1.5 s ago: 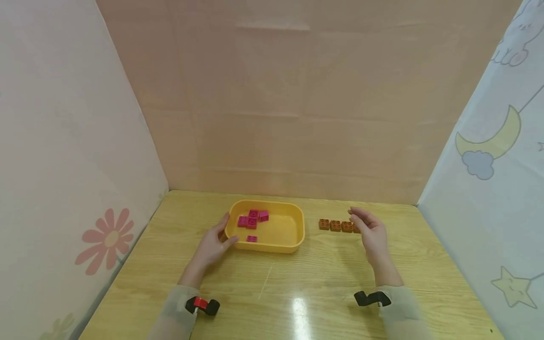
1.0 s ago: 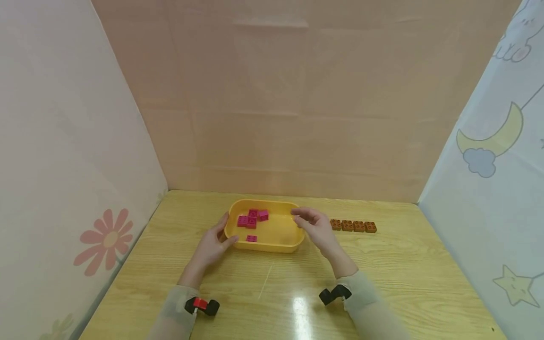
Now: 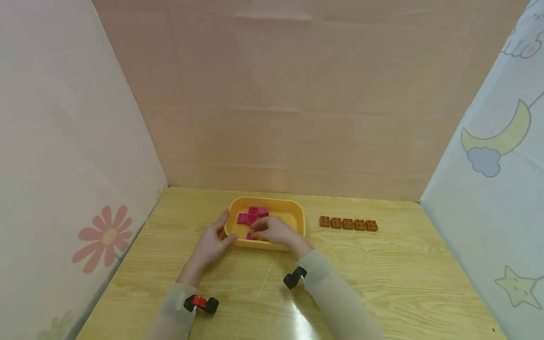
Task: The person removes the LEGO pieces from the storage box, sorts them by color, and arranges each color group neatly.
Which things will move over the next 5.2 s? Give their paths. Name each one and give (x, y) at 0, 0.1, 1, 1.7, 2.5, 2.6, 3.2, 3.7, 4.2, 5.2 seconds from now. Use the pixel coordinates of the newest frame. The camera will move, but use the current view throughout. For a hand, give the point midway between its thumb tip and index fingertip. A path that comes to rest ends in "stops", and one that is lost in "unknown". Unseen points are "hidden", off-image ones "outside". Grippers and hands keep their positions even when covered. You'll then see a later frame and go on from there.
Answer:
pink LEGO brick: (250, 236) (250, 236) (252, 233) (253, 232) (293, 212) (304, 212) (329, 233) (328, 239) stops
right hand: (253, 235) (253, 235) (254, 234) (256, 234) (298, 214) (309, 215) (337, 234) (336, 239) (334, 242) (320, 226)

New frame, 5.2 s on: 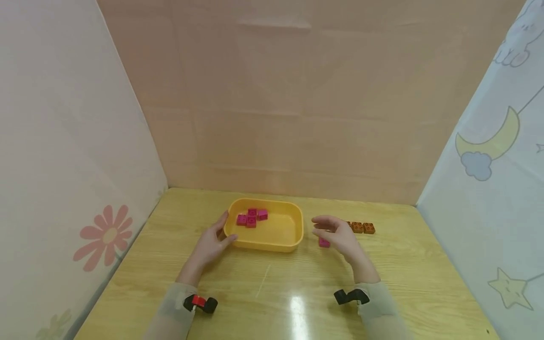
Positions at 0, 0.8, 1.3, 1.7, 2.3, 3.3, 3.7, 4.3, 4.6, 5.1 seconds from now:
pink LEGO brick: (262, 214) (262, 214) (260, 217) (260, 217) (261, 219) (260, 218) (261, 214) (296, 213) (306, 218) (321, 224)
right hand: (317, 228) (267, 213) (266, 213) (266, 215) (266, 220) (265, 222) (265, 217) (300, 217) (311, 222) (328, 229)

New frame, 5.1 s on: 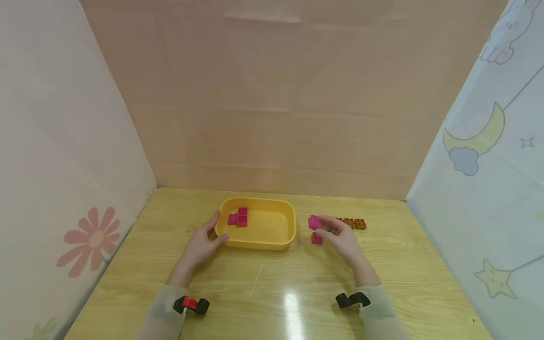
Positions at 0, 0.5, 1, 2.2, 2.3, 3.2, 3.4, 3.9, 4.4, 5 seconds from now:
pink LEGO brick: (314, 222) (331, 231) (331, 237) stops
right hand: (321, 226) (338, 235) (337, 240) (338, 240) (338, 240) (312, 220) (279, 219) (249, 220) stops

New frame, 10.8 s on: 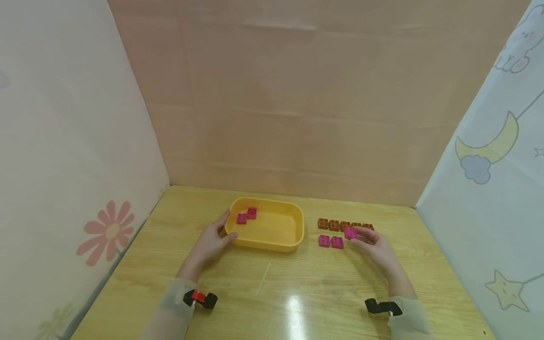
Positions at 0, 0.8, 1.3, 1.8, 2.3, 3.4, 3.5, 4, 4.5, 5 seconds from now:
pink LEGO brick: (350, 232) (350, 242) stops
right hand: (358, 235) (357, 245) (356, 245) (356, 245) (358, 245) (273, 221) (263, 222) (248, 220) stops

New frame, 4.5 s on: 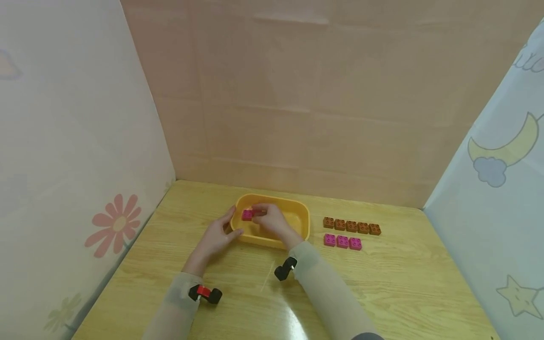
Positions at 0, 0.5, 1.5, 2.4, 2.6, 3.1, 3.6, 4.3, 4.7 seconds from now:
pink LEGO brick: (247, 215) (247, 215) (244, 220) (251, 217) (257, 215) (273, 213) (298, 212) (332, 219) (352, 225)
right hand: (254, 215) (251, 217) (245, 223) (252, 220) (257, 217) (277, 215) (303, 214) (340, 221) (359, 227)

